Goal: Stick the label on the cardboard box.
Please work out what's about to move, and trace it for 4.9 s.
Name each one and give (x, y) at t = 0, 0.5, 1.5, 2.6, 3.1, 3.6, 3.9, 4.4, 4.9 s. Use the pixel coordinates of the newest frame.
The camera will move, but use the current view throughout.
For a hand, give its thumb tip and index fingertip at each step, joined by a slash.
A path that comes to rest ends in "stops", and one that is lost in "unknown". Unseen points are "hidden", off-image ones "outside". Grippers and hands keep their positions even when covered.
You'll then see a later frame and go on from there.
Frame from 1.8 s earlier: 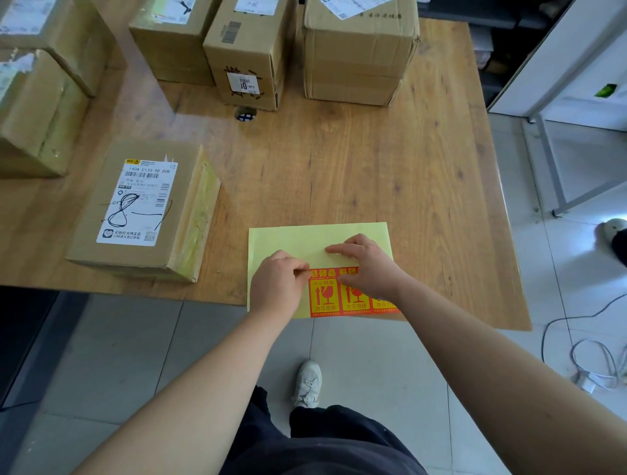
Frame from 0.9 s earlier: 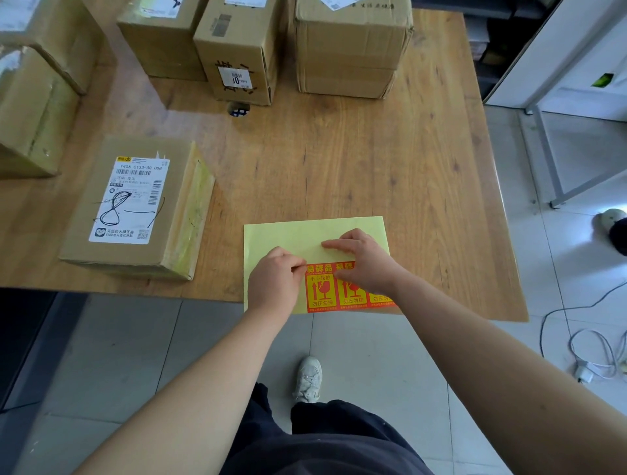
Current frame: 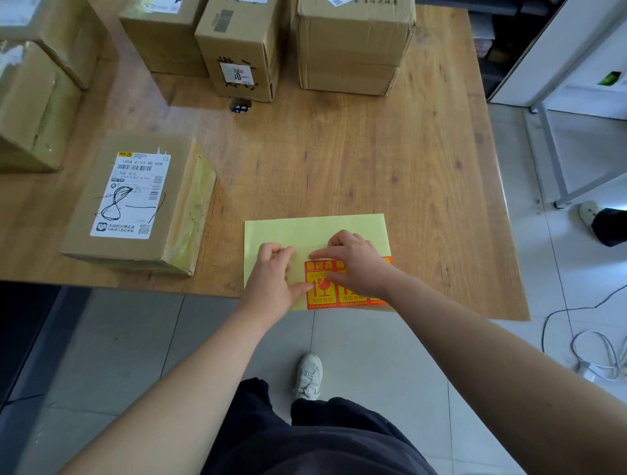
yellow sticker backing sheet: (315, 259) (315, 259) (315, 259) (329, 264) (328, 260) (320, 260) stops
red and yellow fragile sticker: (321, 284) (321, 284) (322, 287) (326, 290) (294, 253) (229, 193) (193, 173) (163, 128) (174, 145)
red and yellow fragile sticker: (352, 293) (352, 293) (352, 293) (355, 295) (346, 293) (348, 277) stops
left hand: (311, 283)/(293, 246) (298, 279)/(289, 241) (297, 282)/(289, 244) (315, 270)/(313, 272) (269, 233)/(272, 236) (195, 166)/(203, 171) (156, 149)/(163, 155) (142, 113)/(147, 104) (157, 153)/(163, 116)
right hand: (325, 272)/(309, 251) (318, 272)/(303, 259) (320, 275)/(315, 266) (349, 271)/(341, 256) (339, 291)/(340, 253) (260, 190)/(262, 200) (220, 173)/(221, 183) (180, 138)/(177, 145) (190, 150)/(187, 162)

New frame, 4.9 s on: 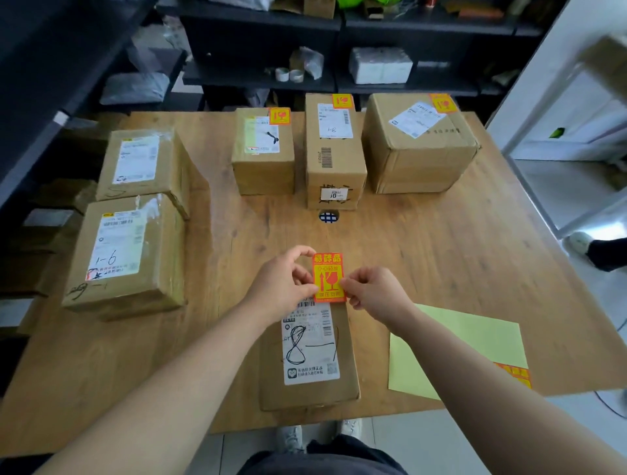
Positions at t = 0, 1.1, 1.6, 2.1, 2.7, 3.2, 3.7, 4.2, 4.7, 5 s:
left hand: (320, 289)/(320, 255) (324, 289)/(319, 260) (323, 291)/(317, 258) (318, 275)/(312, 265) (314, 264)/(312, 264) (314, 290)/(319, 272) (315, 270)/(318, 257) (320, 275)/(315, 257) (300, 287)/(282, 256) (285, 327)/(261, 336)
right hand: (341, 280)/(342, 291) (340, 284)/(345, 291) (337, 289)/(345, 290) (336, 290)/(345, 293) (342, 286)/(345, 293) (334, 287)/(331, 274) (334, 268)/(326, 257) (338, 271)/(335, 252) (346, 295)/(340, 283) (346, 315)/(350, 333)

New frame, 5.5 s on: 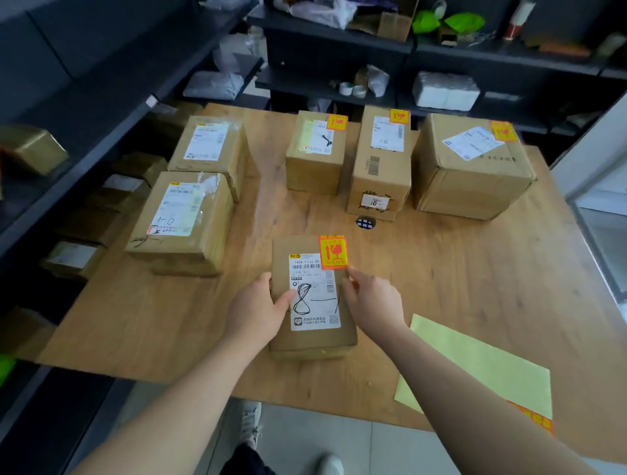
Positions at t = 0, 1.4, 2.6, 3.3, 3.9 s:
red and yellow fragile sticker: (333, 252) (318, 185) (323, 178) stops
cardboard box with 8 on its shipping label: (312, 295) (295, 219) (296, 206) stops
taped cardboard box marked 8-1: (211, 152) (211, 152) (208, 146) (214, 93) (329, 268)
left hand: (294, 286)/(278, 280) (283, 214)/(264, 183) (181, 151)/(169, 155) (182, 96)/(177, 102) (303, 293)/(285, 295)
right hand: (345, 275)/(346, 263) (329, 208)/(325, 221) (219, 151)/(234, 152) (221, 98)/(241, 90) (357, 285)/(374, 276)

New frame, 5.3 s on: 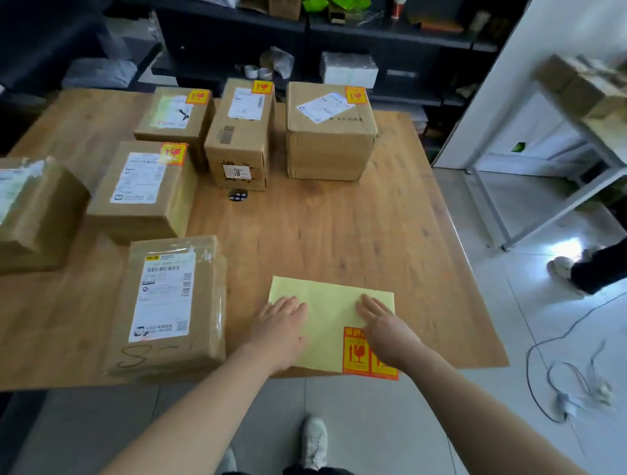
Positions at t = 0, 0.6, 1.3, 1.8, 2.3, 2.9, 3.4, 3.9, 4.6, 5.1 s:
yellow sticker backing sheet: (331, 326) (321, 308) stops
red and yellow fragile sticker: (357, 351) (351, 328) stops
left hand: (308, 328)/(306, 293) (337, 306)/(336, 290) (338, 307)/(336, 298) (335, 306)/(333, 303) (339, 297)/(334, 302) (337, 298)/(335, 302) (340, 324)/(320, 287) (335, 327)/(316, 286) (334, 326)/(319, 287) (343, 299)/(338, 299)
right hand: (365, 326)/(358, 302) (360, 305)/(356, 297) (361, 308)/(358, 300) (363, 309)/(358, 299) (362, 309)/(358, 299) (363, 309)/(358, 300) (354, 317)/(339, 298) (350, 316)/(334, 300) (356, 310)/(346, 297) (363, 306)/(362, 302)

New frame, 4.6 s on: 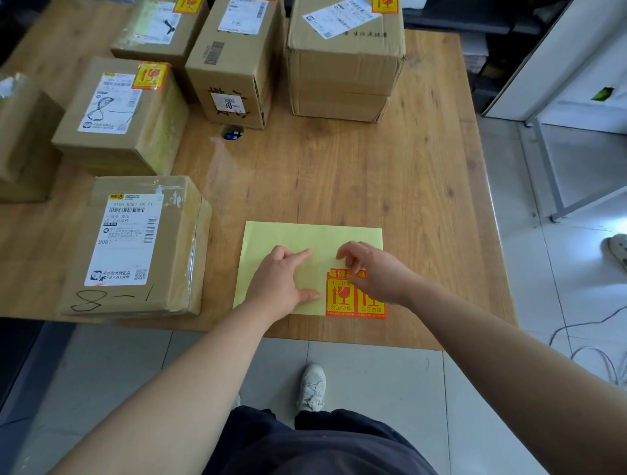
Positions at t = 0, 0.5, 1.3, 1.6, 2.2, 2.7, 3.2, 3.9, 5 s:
red and yellow fragile sticker: (341, 293) (342, 293) (341, 292) (342, 293) (341, 293) (304, 254) (214, 212) (174, 192) (177, 193)
left hand: (321, 290)/(310, 245) (335, 261)/(331, 260) (333, 263)/(329, 266) (335, 265)/(330, 266) (320, 273)/(320, 276) (280, 235)/(281, 242) (172, 188)/(180, 197) (153, 186)/(144, 194) (160, 186)/(151, 193)
right hand: (348, 275)/(339, 259) (358, 271)/(358, 266) (359, 276)/(357, 265) (358, 276)/(356, 262) (357, 292)/(355, 259) (331, 246)/(328, 243) (235, 204)/(240, 214) (190, 193)/(187, 205) (191, 193)/(188, 208)

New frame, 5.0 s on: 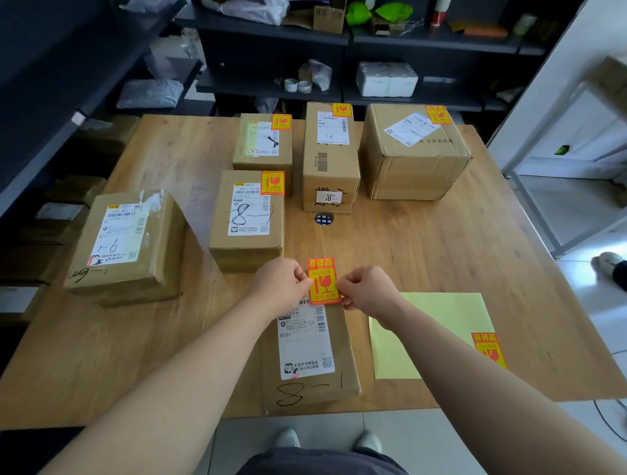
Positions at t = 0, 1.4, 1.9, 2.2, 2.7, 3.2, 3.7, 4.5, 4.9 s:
red and yellow fragile sticker: (323, 281) (324, 283) (323, 287) (323, 286) (345, 280) (355, 207) (348, 199) stops
taped cardboard box marked 8-1: (311, 341) (311, 341) (311, 341) (311, 341) (327, 327) (334, 243) (332, 237) stops
left hand: (313, 278)/(305, 284) (307, 276)/(317, 257) (305, 265)/(303, 268) (299, 284)/(285, 257) (306, 302)/(288, 294) (316, 229)/(304, 216) (315, 215)/(306, 220) (84, 248)/(64, 254) (101, 251)/(80, 263)
right hand: (340, 281)/(340, 295) (327, 277)/(322, 262) (328, 265)/(324, 263) (331, 274)/(330, 271) (355, 297)/(361, 320) (363, 225)/(364, 241) (356, 209)/(356, 207) (151, 231)/(166, 232) (150, 240)/(166, 240)

